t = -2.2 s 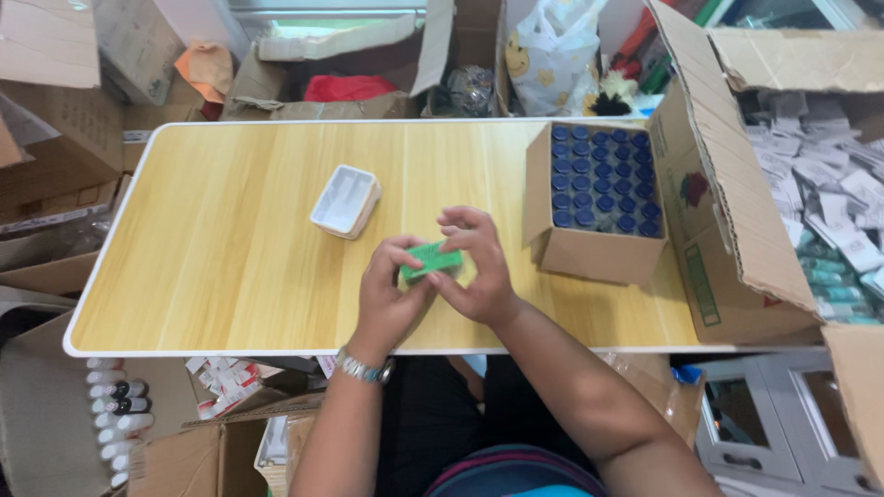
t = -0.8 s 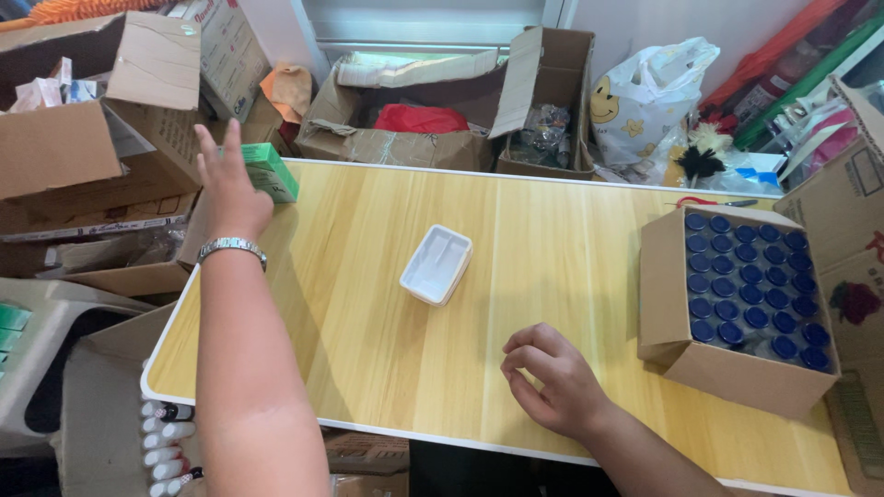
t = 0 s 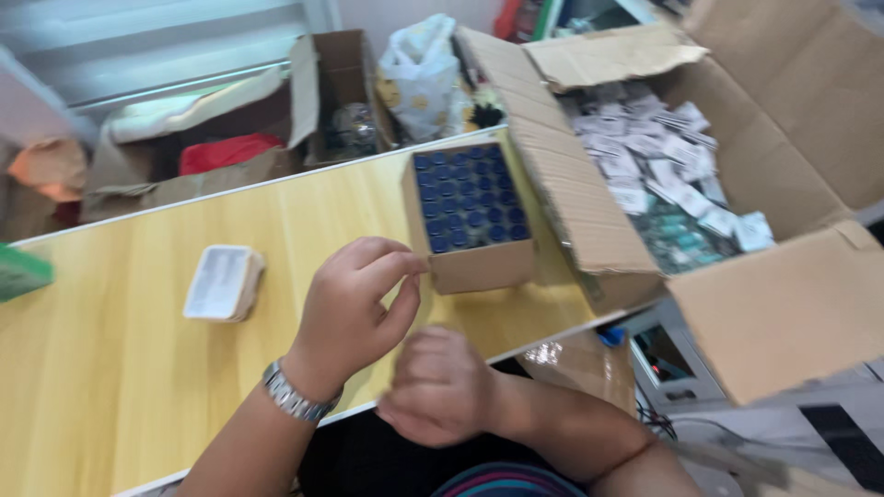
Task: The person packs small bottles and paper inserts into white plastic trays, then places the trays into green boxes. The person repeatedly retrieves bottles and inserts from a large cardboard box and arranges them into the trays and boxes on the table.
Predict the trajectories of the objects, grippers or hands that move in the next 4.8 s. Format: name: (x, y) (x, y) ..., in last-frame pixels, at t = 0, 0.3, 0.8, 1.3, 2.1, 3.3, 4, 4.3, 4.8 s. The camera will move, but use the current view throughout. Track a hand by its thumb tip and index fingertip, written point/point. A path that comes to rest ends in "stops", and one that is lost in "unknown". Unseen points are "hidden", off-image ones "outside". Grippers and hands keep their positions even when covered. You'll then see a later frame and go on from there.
blue-capped glass vial: hidden hidden hidden hidden hidden (443, 203) (443, 209) (346, 210) (331, 268)
glass ampoule with teal label: hidden hidden hidden hidden hidden (615, 108) (612, 202) (663, 102) (420, 330)
folded white paper insert: hidden hidden hidden hidden hidden (654, 90) (681, 99) (691, 103) (407, 347)
left hand: (413, 277)/(418, 269) (458, 247)/(465, 238) (543, 268)/(551, 260) (553, 300)/(569, 285) (450, 248)/(450, 231) (442, 214)/(435, 189) (446, 211)/(427, 198) (349, 211)/(327, 207) (345, 268)/(328, 260)
right hand: (387, 405)/(397, 400) outside/(684, 478) (642, 181)/(631, 162) (622, 201)/(622, 193) (616, 261)/(594, 244) (627, 102)/(649, 77) (619, 228)/(605, 205) (644, 120)/(680, 65) (410, 356)/(393, 324)

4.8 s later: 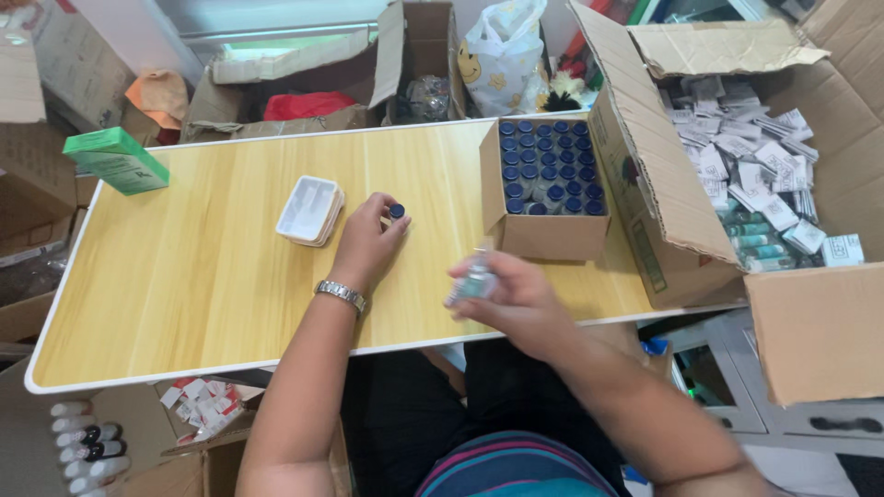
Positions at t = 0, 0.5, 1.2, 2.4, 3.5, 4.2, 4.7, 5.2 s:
stack of white plastic trays: (309, 211) (309, 211) (326, 200) (303, 226) (292, 223) (291, 212) (284, 216) (282, 218)
glass ampoule with teal label: (475, 280) (435, 221) (443, 209) (341, 227) (340, 222) (336, 218) (329, 224) (327, 222)
folded white paper insert: (461, 291) (422, 246) (400, 252) stops
left hand: (409, 219)/(395, 209) (416, 254)/(410, 234) (332, 206)/(322, 202) (319, 242)/(313, 240) (325, 245)/(313, 242) (303, 233)/(303, 223) (304, 244)/(298, 232) (304, 239)/(298, 234)
right hand: (461, 301)/(451, 270) (422, 236)/(427, 219) (428, 218)/(439, 204) (328, 259)/(332, 199) (324, 237)/(332, 217) (313, 231)/(330, 214) (312, 242)/(319, 221) (308, 241)/(320, 221)

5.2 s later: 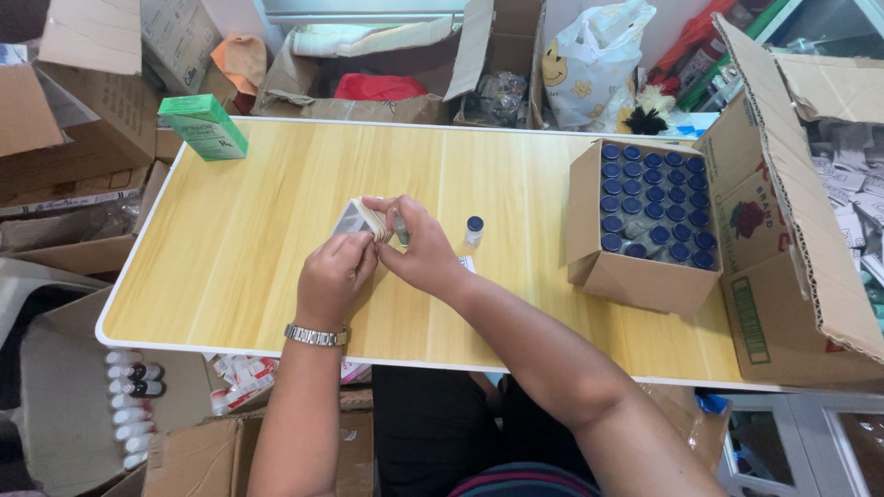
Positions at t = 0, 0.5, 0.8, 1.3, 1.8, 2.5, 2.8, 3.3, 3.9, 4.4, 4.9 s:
stack of white plastic trays: (362, 221) (370, 223) (358, 226) (343, 245) (352, 247) (352, 248) (351, 247) (341, 245) (317, 243) (317, 237) (311, 238)
single white plastic tray: hidden hidden hidden hidden hidden hidden hidden (358, 234) (380, 223) (393, 284) (384, 239)
glass ampoule with teal label: (401, 228) (417, 218) (402, 226) (399, 255) (405, 245) (408, 248) (398, 247) (404, 250) (440, 242) (395, 250) hidden
left hand: (374, 242)/(370, 235) (363, 247)/(306, 204) (381, 254)/(329, 209) (372, 255)/(332, 213) (375, 258)/(345, 213) (375, 262)/(349, 218) (371, 256)/(341, 220) (365, 257)/(323, 223) (303, 247)/(281, 216) (280, 230)/(243, 206) (379, 259)/(357, 197)
right hand: (378, 244)/(395, 226) (400, 227)/(403, 200) (388, 234)/(399, 218) (375, 256)/(391, 252) (381, 252)/(398, 250) (382, 256)/(400, 250) (375, 254)/(392, 245) (375, 252)/(395, 246) (404, 232)/(426, 231) (375, 261)/(392, 251) (398, 222)/(398, 223)

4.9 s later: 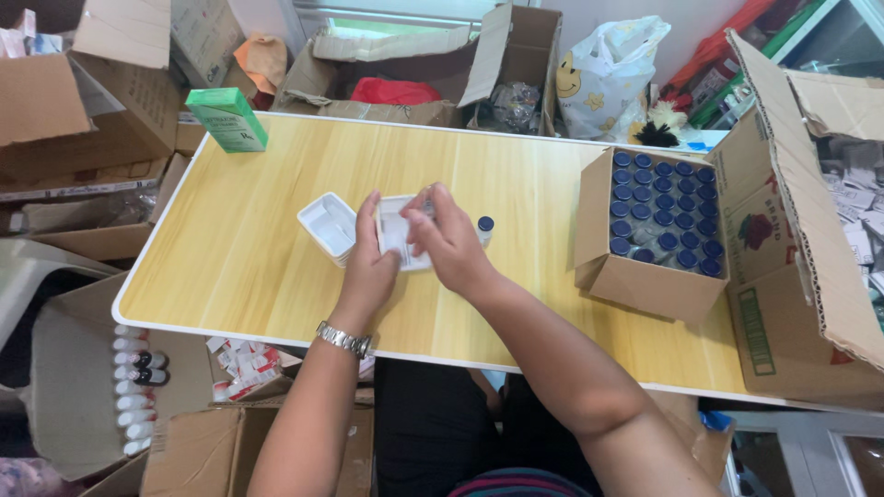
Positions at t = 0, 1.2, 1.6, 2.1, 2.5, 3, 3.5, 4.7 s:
single white plastic tray: (401, 232) (405, 232) (406, 239) (416, 243) (416, 240) (418, 237) (422, 240) (415, 264)
blue-capped glass vial: (485, 229) (485, 229) (485, 233) (421, 231) (411, 244) (409, 244) (411, 235) hidden
folded white paper insert: (474, 266) (474, 266) (474, 266) (474, 270) (474, 272) (474, 275) (425, 251) hidden
left hand: (394, 252)/(376, 190) (399, 242)/(385, 210) (391, 246)/(389, 215) (399, 233)/(408, 211) (398, 229)/(411, 212) (417, 240)/(408, 212) (417, 237)/(415, 214) (215, 389)/(210, 386)
right hand: (417, 214)/(416, 216) (405, 223)/(421, 171) (480, 249)/(474, 210) (407, 245)/(419, 220) (414, 255)/(414, 233) (461, 290)/(477, 256) (432, 233)/(438, 221) (409, 275)/(415, 253)

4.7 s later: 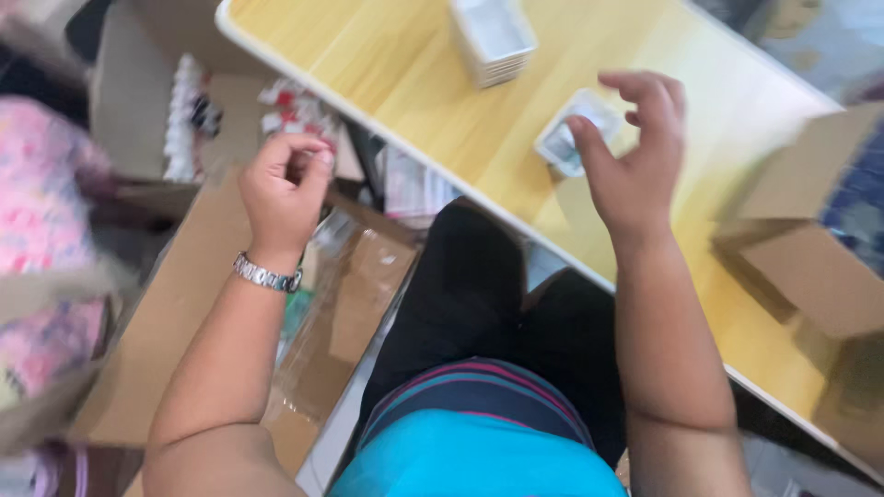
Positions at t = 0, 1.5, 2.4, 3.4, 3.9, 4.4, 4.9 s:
green medicine box: hidden hidden (244, 318) (485, 271) (503, 319) (515, 330) (504, 341)
left hand: (325, 160)/(321, 154) (261, 368)/(240, 346) (227, 335)/(224, 323) (439, 317)/(445, 277) (504, 362)/(511, 288) (509, 391)/(490, 331) (504, 390)/(489, 341)
right hand: (578, 133)/(605, 108) (370, 335)/(356, 320) (375, 318)/(360, 301) (521, 304)/(517, 293) (558, 333)/(572, 317) (565, 333)/(580, 317) (557, 348)/(579, 334)

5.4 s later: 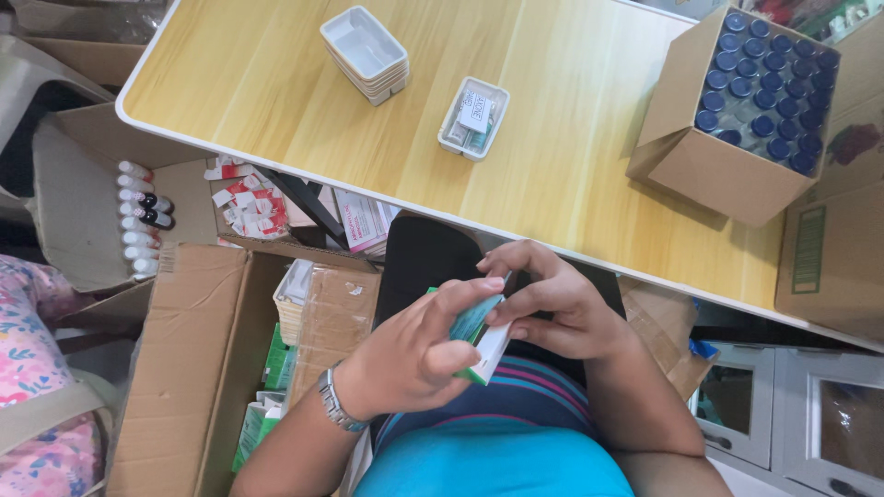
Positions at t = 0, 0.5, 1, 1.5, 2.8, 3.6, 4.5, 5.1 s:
single white plastic tray: (474, 119) (474, 119) (474, 119) (474, 119) (489, 153) (500, 165) (500, 164) hidden
glass ampoule with teal label: (478, 138) (478, 138) (478, 138) (478, 138) (487, 161) hidden hidden hidden
folded white paper insert: (475, 112) (475, 112) (475, 112) (475, 112) (502, 146) (510, 165) (517, 153) hidden
green medicine box: (474, 334) (477, 338) (446, 297) (427, 259) (438, 189) (464, 169) (473, 166) (491, 103)
left hand: (475, 369)/(469, 348) (476, 373)/(465, 344) (458, 308)/(425, 262) (394, 263)/(355, 239) (420, 220)/(443, 177) (467, 216)/(465, 129) (482, 207)/(473, 136) (514, 135)/(471, 80)
right hand: (507, 341)/(496, 323) (509, 337)/(507, 329) (462, 281)/(450, 248) (451, 280)/(460, 224) (496, 186)/(480, 124) (508, 188)/(495, 156) (507, 168)/(502, 147) (508, 123)/(506, 105)

